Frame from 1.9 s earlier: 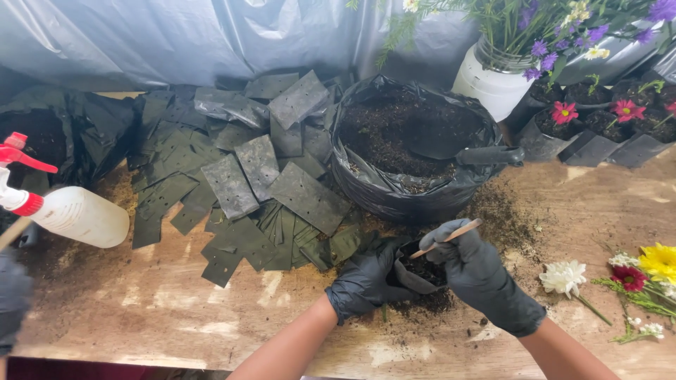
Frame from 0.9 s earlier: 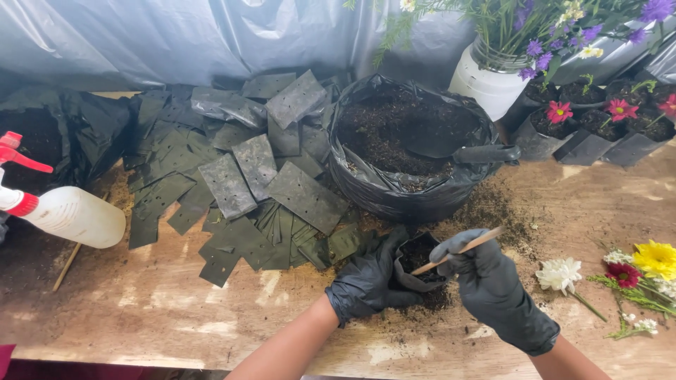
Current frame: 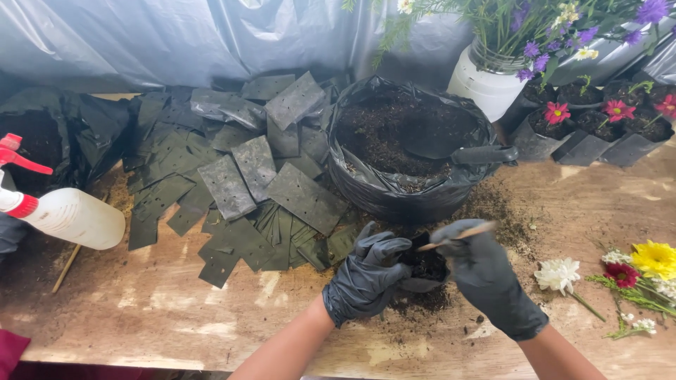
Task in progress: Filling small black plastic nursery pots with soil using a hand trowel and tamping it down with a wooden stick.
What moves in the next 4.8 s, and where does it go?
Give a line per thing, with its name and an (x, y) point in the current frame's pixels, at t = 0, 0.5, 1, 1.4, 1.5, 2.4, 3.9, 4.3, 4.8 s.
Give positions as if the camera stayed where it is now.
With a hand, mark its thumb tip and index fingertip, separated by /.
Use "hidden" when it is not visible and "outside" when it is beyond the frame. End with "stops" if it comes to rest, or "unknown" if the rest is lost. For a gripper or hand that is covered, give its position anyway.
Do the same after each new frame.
wooden stick: (456, 236) (487, 257) (485, 253) (460, 239) (457, 237) (476, 259) (468, 279) stops
black hand trowel: (455, 150) (455, 150) (455, 150) (455, 150) (455, 150) (455, 150) (467, 129) (455, 132) (479, 132)
left hand: (398, 280)/(410, 267) (403, 284)/(408, 276) (418, 312)/(407, 229) (417, 302)/(404, 227) stops
right hand: (469, 228)/(457, 234) (479, 258)/(474, 253) (481, 256)/(473, 253) (458, 241)/(454, 238) (452, 242)/(449, 237) (495, 259)/(475, 254) (468, 131)/(465, 126) (467, 127)/(472, 125) (510, 127)/(518, 124)

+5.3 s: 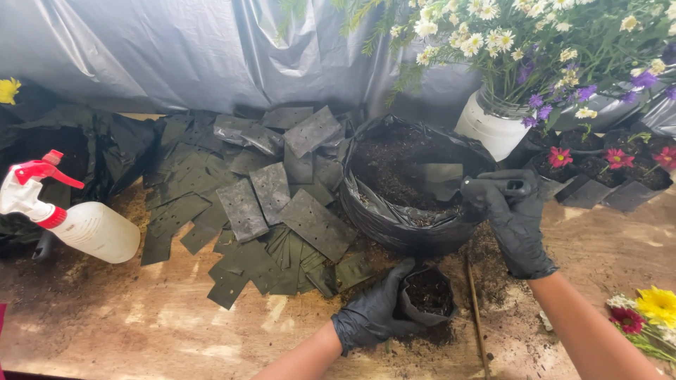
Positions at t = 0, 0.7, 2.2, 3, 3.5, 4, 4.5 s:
black hand trowel: (468, 184) (516, 201) (503, 190) (469, 182) (539, 231) (548, 272) (466, 185)
right hand: (485, 184)/(490, 175) (559, 207)/(558, 200) (520, 204)/(532, 186) (507, 180)/(507, 175) (581, 221)/(582, 214) (589, 273)/(599, 262) (488, 248)/(502, 245)

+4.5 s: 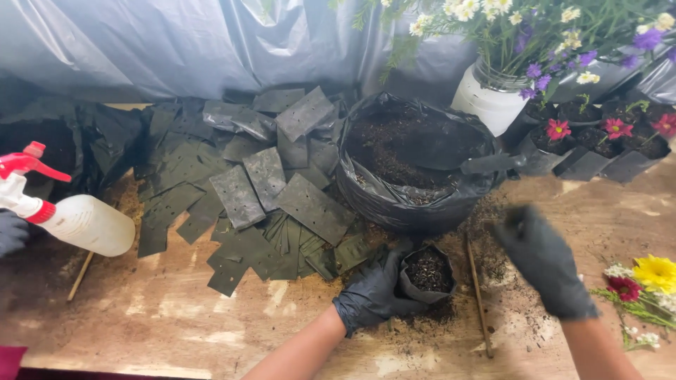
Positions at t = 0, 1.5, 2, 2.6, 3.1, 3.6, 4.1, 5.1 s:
wooden stick: (478, 294) (499, 260) (459, 269) (473, 256) (467, 262) (459, 270) (476, 268) (475, 253)
right hand: (487, 225)/(501, 222) (476, 258)/(470, 261) (446, 271)/(439, 266) (467, 256)/(463, 251) (455, 263)/(450, 253) (453, 271)/(452, 264) (458, 265)/(449, 260) (462, 258)/(455, 253)

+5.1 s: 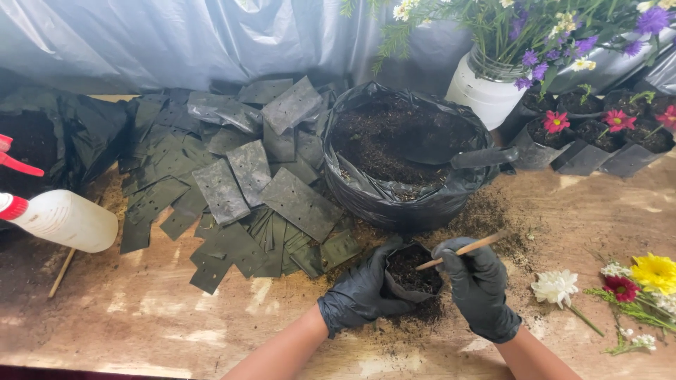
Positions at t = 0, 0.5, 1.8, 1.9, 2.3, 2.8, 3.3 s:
wooden stick: (463, 250) (461, 266) (489, 265) (475, 268) (460, 247) (464, 253) (470, 256)
right hand: (449, 255)/(442, 250) (454, 264)/(449, 263) (465, 265)/(463, 260) (463, 266)/(462, 266) (451, 255)/(446, 255) stops

